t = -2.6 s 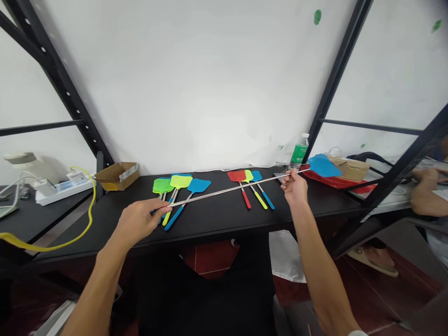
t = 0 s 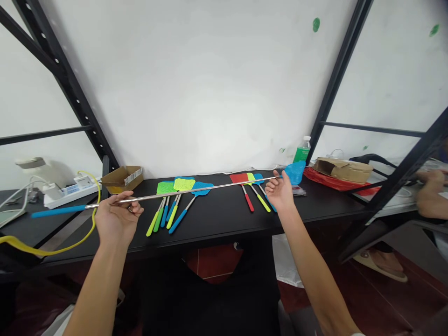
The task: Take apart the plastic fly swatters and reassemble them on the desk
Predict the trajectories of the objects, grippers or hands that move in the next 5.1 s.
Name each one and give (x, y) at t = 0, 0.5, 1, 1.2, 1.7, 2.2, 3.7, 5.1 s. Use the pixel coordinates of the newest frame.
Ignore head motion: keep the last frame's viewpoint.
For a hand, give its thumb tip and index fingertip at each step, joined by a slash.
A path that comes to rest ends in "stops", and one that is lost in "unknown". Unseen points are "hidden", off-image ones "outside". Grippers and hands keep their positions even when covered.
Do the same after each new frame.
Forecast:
blue telescopic fly swatter: (186, 191) (197, 191) (198, 193) (199, 193) (208, 196) (207, 198) (209, 197) (191, 212)
left hand: (119, 198)/(130, 195) (110, 196)/(124, 196) (98, 200)/(114, 198) (98, 200)/(114, 198) (72, 207)/(91, 207) (61, 212)/(75, 218) (77, 210)/(87, 220) (74, 212)/(80, 217)
right hand: (283, 168)/(276, 173) (307, 169)/(297, 175) (309, 170)/(298, 173) (310, 170)/(299, 170) (316, 173)/(307, 174) (316, 174)/(307, 174) (321, 170)/(307, 173) (294, 191)/(284, 189)

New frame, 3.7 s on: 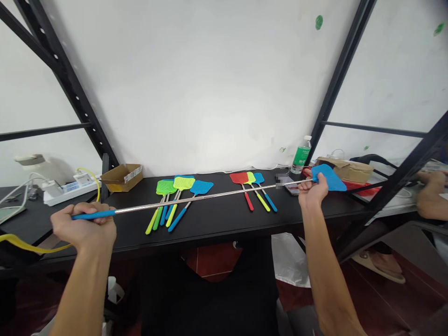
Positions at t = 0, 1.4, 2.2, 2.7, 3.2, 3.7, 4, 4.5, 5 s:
blue telescopic fly swatter: (210, 196) (191, 211) (191, 209) (193, 208) (198, 207) (186, 212) (189, 210) (188, 212) (187, 218)
left hand: (76, 208)/(86, 217) (73, 209)/(79, 214) (87, 205)/(95, 213) (94, 202)/(101, 213) (121, 196)/(127, 211) (100, 199)/(109, 212) (103, 199)/(113, 212) (101, 203)/(111, 216) (104, 204)/(123, 221)
right hand: (322, 170)/(309, 173) (295, 191)/(285, 188) (273, 187)/(267, 187) (269, 184)/(264, 186) (255, 187)/(250, 188) (254, 200)/(245, 199) (253, 197)/(245, 194) (250, 197)/(244, 193) (239, 205)/(232, 203)

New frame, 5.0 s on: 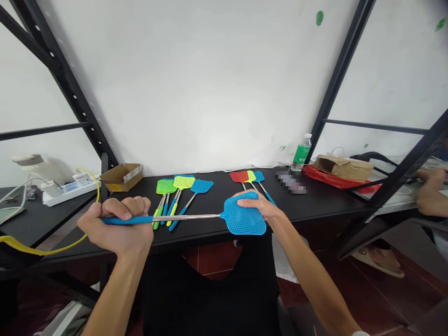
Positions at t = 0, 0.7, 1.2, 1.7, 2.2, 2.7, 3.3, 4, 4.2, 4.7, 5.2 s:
blue telescopic fly swatter: (186, 217) (204, 206) (225, 184) (234, 185) (239, 184) (235, 186) (239, 181) (235, 188) stops
blue telescopic fly swatter: (191, 200) (191, 200) (191, 200) (191, 200) (191, 200) (191, 200) (193, 202) (192, 204) (192, 205) (199, 206) (211, 197)
left hand: (101, 204)/(121, 221) (159, 190)/(173, 206) (182, 191)/(185, 205) (223, 213)/(224, 218) (196, 215)/(195, 208) (196, 222)/(193, 211) (199, 221)/(193, 220) (198, 223)/(193, 219) (198, 223)/(193, 219) (190, 221)/(196, 215) (198, 211)/(206, 203)
right hand: (239, 203)/(231, 201) (247, 193)/(240, 193) (256, 172)/(237, 174) (223, 194)/(220, 200) (241, 192)/(242, 196) (240, 194)/(240, 187) (243, 188)/(242, 183) (237, 204)/(234, 198) (237, 207)/(234, 199) (237, 207)/(233, 199) (234, 205)/(230, 197)

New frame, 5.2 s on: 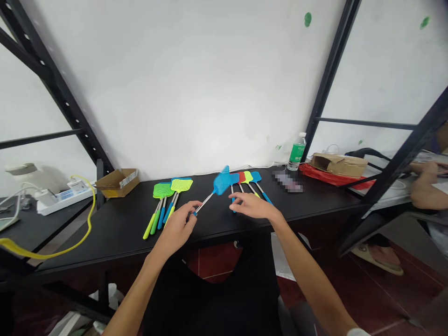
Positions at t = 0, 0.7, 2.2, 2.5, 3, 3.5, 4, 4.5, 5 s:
blue telescopic fly swatter: (206, 200) (220, 206) (225, 201) (230, 198) (231, 196) (228, 192) (228, 191) (233, 192) (229, 187)
left hand: (194, 214)/(202, 205) (215, 218)/(215, 223) (214, 218)/(212, 217) (215, 219)/(208, 235) (199, 221)/(193, 233) (184, 216)/(186, 217) (192, 215)/(194, 209) (198, 216)/(199, 214) (202, 215)/(208, 211)
right hand: (231, 207)/(227, 199) (221, 196)/(216, 206) (226, 190)/(227, 204) (235, 185)/(234, 196) (260, 172)/(258, 181) (266, 168)/(258, 173) (257, 171)/(248, 177) (248, 175)/(239, 184) (259, 169)/(251, 178)

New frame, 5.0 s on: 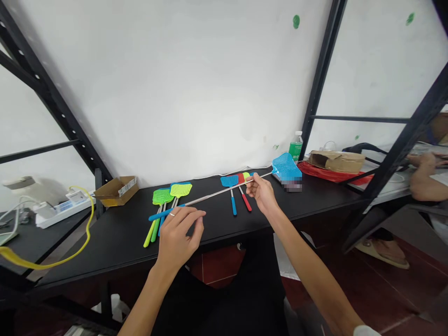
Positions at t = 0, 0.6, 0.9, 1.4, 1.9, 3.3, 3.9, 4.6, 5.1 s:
blue telescopic fly swatter: (225, 190) (214, 199) (214, 202) (205, 202) (200, 197) (188, 196) (175, 198) stops
left hand: (201, 220)/(206, 216) (183, 207)/(183, 231) (191, 210)/(188, 233) (170, 210)/(162, 233) (139, 208)/(133, 231) (131, 204)/(130, 225) (113, 210)/(113, 225) (121, 207)/(119, 223) (122, 207)/(120, 221)
right hand: (255, 171)/(248, 180) (247, 175)/(240, 184) (250, 174)/(244, 184) (265, 166)/(263, 177) (274, 166)/(270, 174) (261, 170)/(256, 176) (277, 166)/(273, 175) (274, 169)/(271, 172) (274, 169)/(270, 172)

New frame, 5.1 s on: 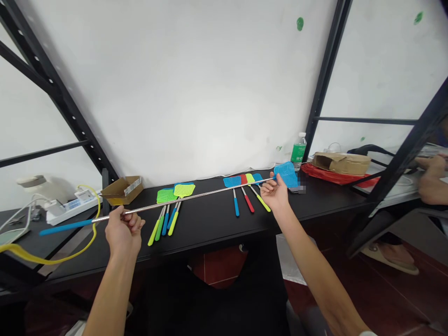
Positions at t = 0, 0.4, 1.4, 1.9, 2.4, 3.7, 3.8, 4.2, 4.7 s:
blue telescopic fly swatter: (182, 198) (181, 198) (184, 197) (186, 197) (192, 197) (233, 193) (232, 194) (232, 192) (208, 198)
left hand: (128, 206)/(126, 219) (130, 207)/(127, 220) (131, 206)/(131, 212) (131, 206)/(134, 209) (117, 207)/(126, 208) unknown
right hand: (277, 171)/(273, 174) (276, 171)/(273, 174) (276, 173)/(272, 174) (277, 176)/(273, 174) (288, 173)/(281, 175) (300, 168)/(293, 177) (295, 168)/(287, 177) (274, 170)/(266, 178) (274, 182)/(272, 179)

